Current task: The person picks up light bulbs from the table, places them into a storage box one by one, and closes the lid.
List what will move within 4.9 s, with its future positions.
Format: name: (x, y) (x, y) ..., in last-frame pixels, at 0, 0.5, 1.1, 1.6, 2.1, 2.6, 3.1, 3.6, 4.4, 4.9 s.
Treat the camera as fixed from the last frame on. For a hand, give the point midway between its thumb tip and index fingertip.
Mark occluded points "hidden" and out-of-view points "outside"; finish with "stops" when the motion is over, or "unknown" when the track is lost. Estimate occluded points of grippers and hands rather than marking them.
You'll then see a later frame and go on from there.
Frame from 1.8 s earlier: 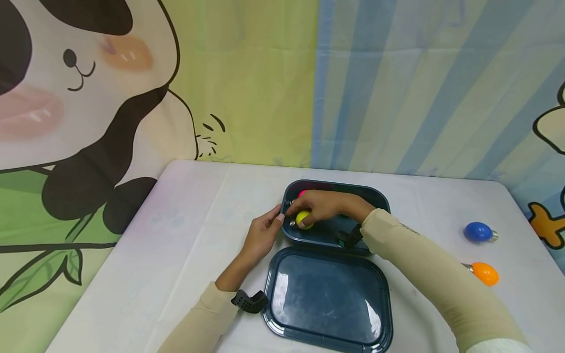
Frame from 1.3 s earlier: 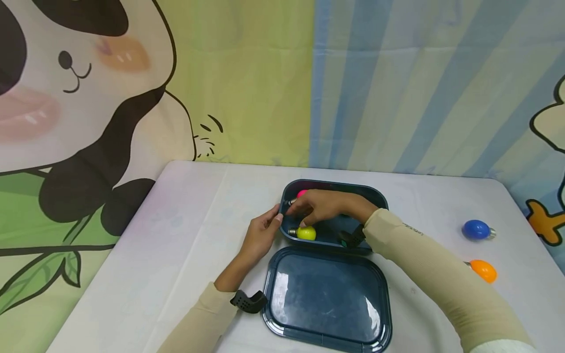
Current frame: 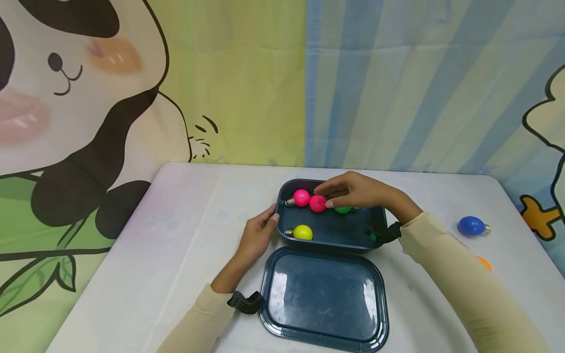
right hand: (319, 199) (336, 198) (357, 195) (375, 196) (398, 199) (426, 204) (456, 210) (488, 212) (479, 217) (473, 219)

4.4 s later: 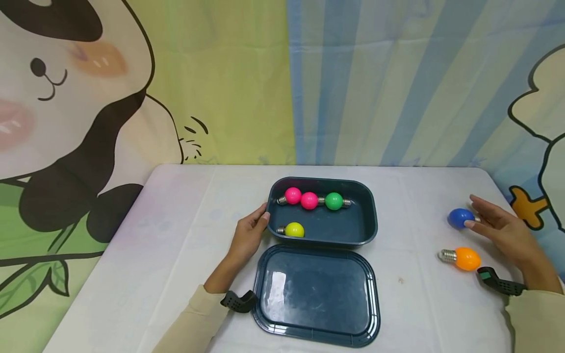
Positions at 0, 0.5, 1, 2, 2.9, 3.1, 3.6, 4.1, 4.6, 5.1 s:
blue light bulb: (462, 219) (465, 214) (467, 204) (455, 195) (403, 183) (386, 185) (366, 184) (350, 189) (335, 192) (324, 195)
right hand: (468, 209) (462, 212) (465, 203) (453, 191) (405, 182) (388, 184) (368, 184) (351, 188) (335, 192) (324, 195)

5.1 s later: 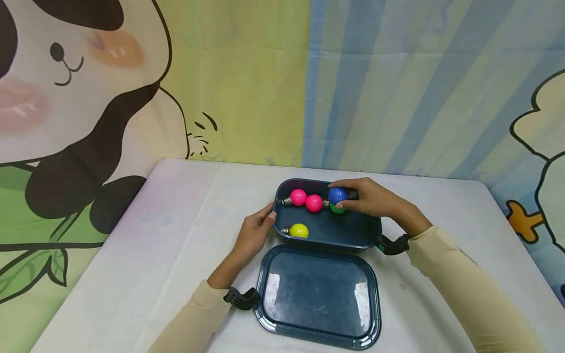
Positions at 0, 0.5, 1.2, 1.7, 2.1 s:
blue light bulb: (339, 196) (331, 200) (321, 212) (318, 218) (316, 219)
right hand: (331, 197) (321, 202) (314, 215) (311, 220) (310, 222)

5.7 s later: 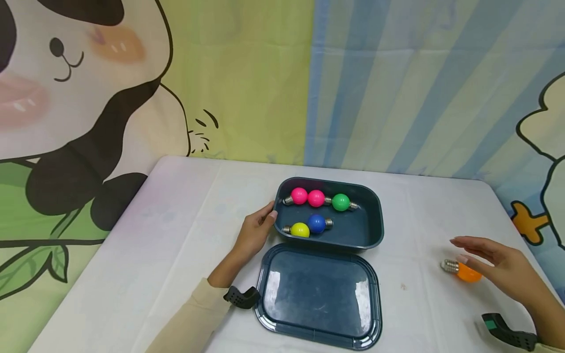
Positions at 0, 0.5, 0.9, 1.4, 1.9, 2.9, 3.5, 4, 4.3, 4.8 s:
orange light bulb: (465, 271) (466, 269) (466, 269) (467, 265) (461, 254) (432, 223) (406, 208) (389, 204) (380, 203) (365, 205)
right hand: (455, 250) (463, 264) (459, 268) (463, 266) (458, 255) (428, 222) (403, 208) (385, 203) (377, 202) (360, 206)

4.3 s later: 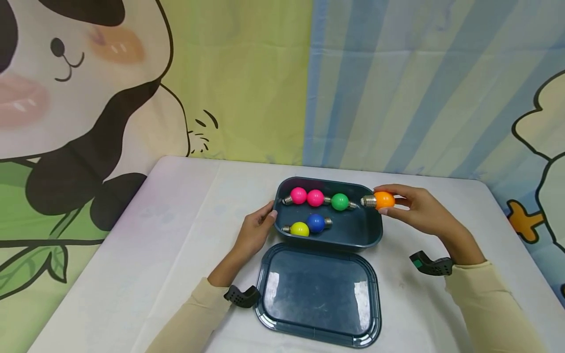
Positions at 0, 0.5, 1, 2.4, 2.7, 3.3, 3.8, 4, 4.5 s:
orange light bulb: (380, 201) (364, 204) (349, 203) (346, 218) (346, 217) (344, 219) stops
right hand: (376, 201) (359, 205) (344, 203) (341, 219) (341, 218) (339, 220) (338, 222) (336, 218) (339, 204)

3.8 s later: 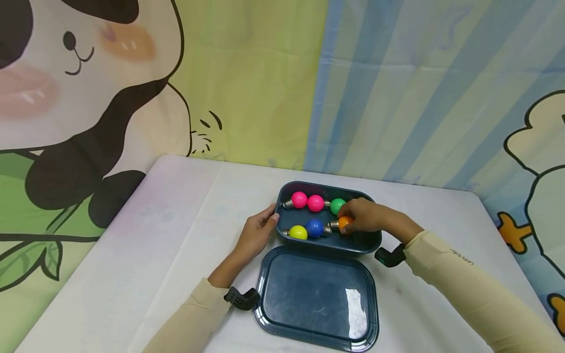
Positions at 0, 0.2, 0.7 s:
right hand: (338, 226) (336, 223) (340, 208)

